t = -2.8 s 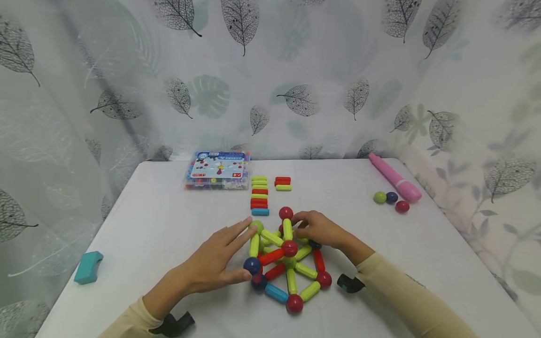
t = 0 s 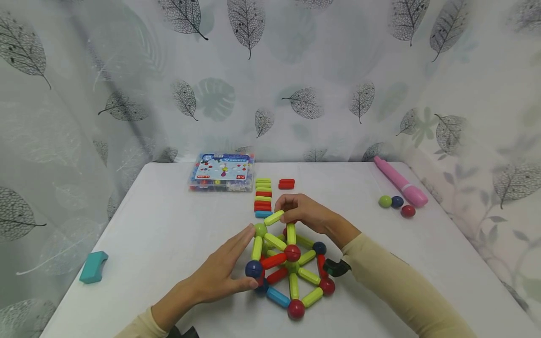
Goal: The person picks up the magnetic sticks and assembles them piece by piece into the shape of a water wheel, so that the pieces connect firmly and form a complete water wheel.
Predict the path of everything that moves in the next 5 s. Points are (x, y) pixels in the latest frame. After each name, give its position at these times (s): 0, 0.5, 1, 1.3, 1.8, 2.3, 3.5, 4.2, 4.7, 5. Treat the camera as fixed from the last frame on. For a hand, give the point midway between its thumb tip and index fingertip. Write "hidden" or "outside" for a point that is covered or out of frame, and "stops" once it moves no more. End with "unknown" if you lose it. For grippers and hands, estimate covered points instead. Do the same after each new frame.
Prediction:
lime green magnetic stick: (274, 218) (275, 222) (276, 224) (276, 224) (277, 224) (294, 220) (315, 240) (320, 259) stops
right hand: (279, 217) (281, 221) (278, 215) (285, 206) (297, 232) (309, 242) (304, 240) (320, 254) stops

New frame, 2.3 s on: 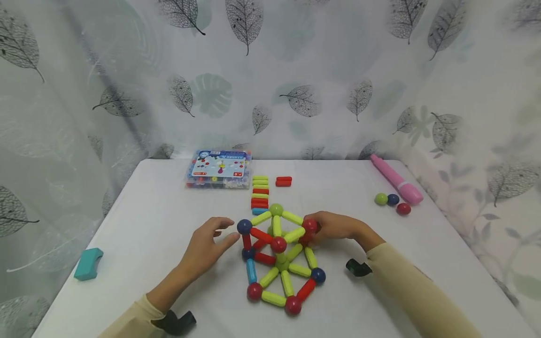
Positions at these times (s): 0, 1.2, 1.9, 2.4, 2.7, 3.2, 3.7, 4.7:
lime green magnetic stick: (292, 218) (313, 237) (317, 256) stops
blue magnetic stick: (259, 211) (259, 211) (259, 211) (261, 212) (260, 214) (257, 212) (261, 222) (261, 224)
left hand: (240, 233) (244, 260) (254, 236) (259, 215) (257, 217) (260, 218) (264, 229) (256, 210)
right hand: (306, 240) (301, 237) (317, 252) stops

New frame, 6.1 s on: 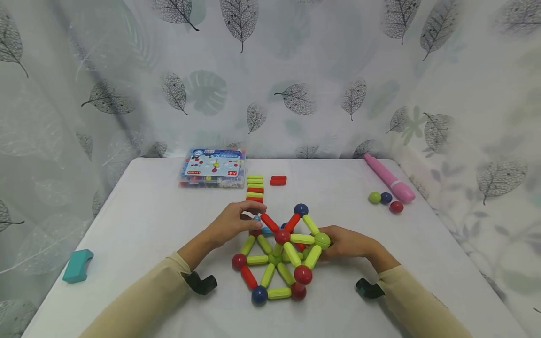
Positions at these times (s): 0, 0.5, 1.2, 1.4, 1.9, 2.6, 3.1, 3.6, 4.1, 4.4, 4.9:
red magnetic ball: (396, 207) (395, 206) (358, 188) (317, 184) (262, 203) (255, 211) stops
left hand: (266, 217) (252, 233) (254, 237) (254, 239) (254, 239) (254, 239) (254, 239) (254, 237) (253, 231) stops
right hand: (317, 248) (402, 199) (357, 187) (317, 186) (264, 205) (256, 214) (258, 213) (317, 206) (314, 218) (311, 213) (307, 211)

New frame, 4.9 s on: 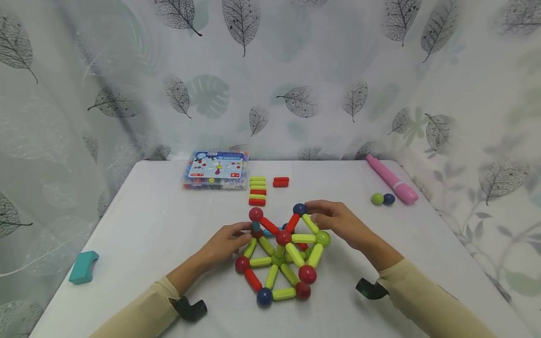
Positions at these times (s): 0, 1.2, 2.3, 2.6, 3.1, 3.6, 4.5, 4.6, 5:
lime green magnetic stick: (314, 255) (314, 253) (322, 236) stops
blue magnetic stick: (256, 226) (255, 228) (254, 239) (254, 240) (254, 241) (254, 240) (254, 241) (254, 240) (255, 236)
red magnetic ball: (255, 215) (253, 217) (253, 228) (253, 228) (252, 229) (253, 229) (253, 229) (253, 228) (254, 223)
red magnetic stick: (257, 202) (257, 202) (257, 202) (257, 202) (258, 206) (266, 210) (269, 214) stops
left hand: (256, 233) (256, 231) (254, 234) (254, 204) (255, 208) (262, 214) (261, 219) stops
right hand: (310, 212) (318, 223) (314, 238) stops

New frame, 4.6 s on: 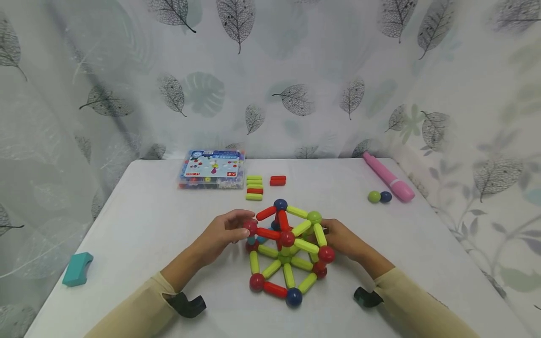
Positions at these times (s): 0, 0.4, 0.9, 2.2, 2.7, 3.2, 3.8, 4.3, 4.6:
magnetic stick-and-ball wheel structure: (287, 253) (288, 253) (288, 252) (280, 244) (278, 248) stops
lime green magnetic stick: (320, 236) (320, 236) (320, 235) (293, 262) (261, 259) stops
blue magnetic stick: (251, 239) (252, 236) (252, 236) (282, 210) (299, 222) (299, 222) (299, 223) (303, 226) (303, 227)
red magnetic stick: (268, 234) (268, 231) (269, 231) (283, 214) (289, 220) (290, 220) (291, 220) (295, 222) (295, 224)
red magnetic ball: (250, 227) (251, 222) (251, 223) (287, 200) (304, 211) (304, 212) (305, 212) (310, 215) (310, 216)
red magnetic stick: (265, 213) (267, 214) (266, 215) (301, 210) (308, 227) (308, 228) (309, 228) (312, 231) (312, 233)
left hand: (256, 222) (258, 221) (253, 231) (248, 230) (255, 214) (238, 224) (245, 226) (249, 231) (249, 231)
right hand: (310, 236) (310, 236) (319, 233) (315, 273) (296, 297) (321, 216) (306, 209) (311, 213) (310, 214)

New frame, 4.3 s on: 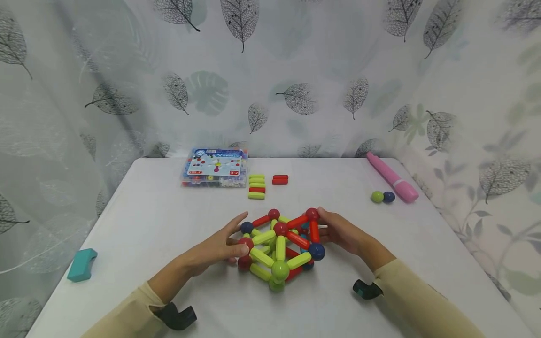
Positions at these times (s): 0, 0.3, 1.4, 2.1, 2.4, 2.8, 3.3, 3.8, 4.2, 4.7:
lime green magnetic stick: (262, 257) (260, 259) (250, 269) (249, 269) stops
blue magnetic stick: (305, 225) (305, 226) (318, 233) (316, 241) stops
red magnetic stick: (297, 222) (297, 223) (302, 251) (300, 260) stops
red magnetic ball: (312, 214) (312, 216) (324, 251) (321, 261) stops
red magnetic stick: (314, 231) (314, 233) (312, 265) (305, 270) stops
left hand: (251, 230) (251, 230) (249, 238) (245, 233) (245, 240) stops
right hand: (313, 212) (312, 213) (322, 236) (318, 237) unknown

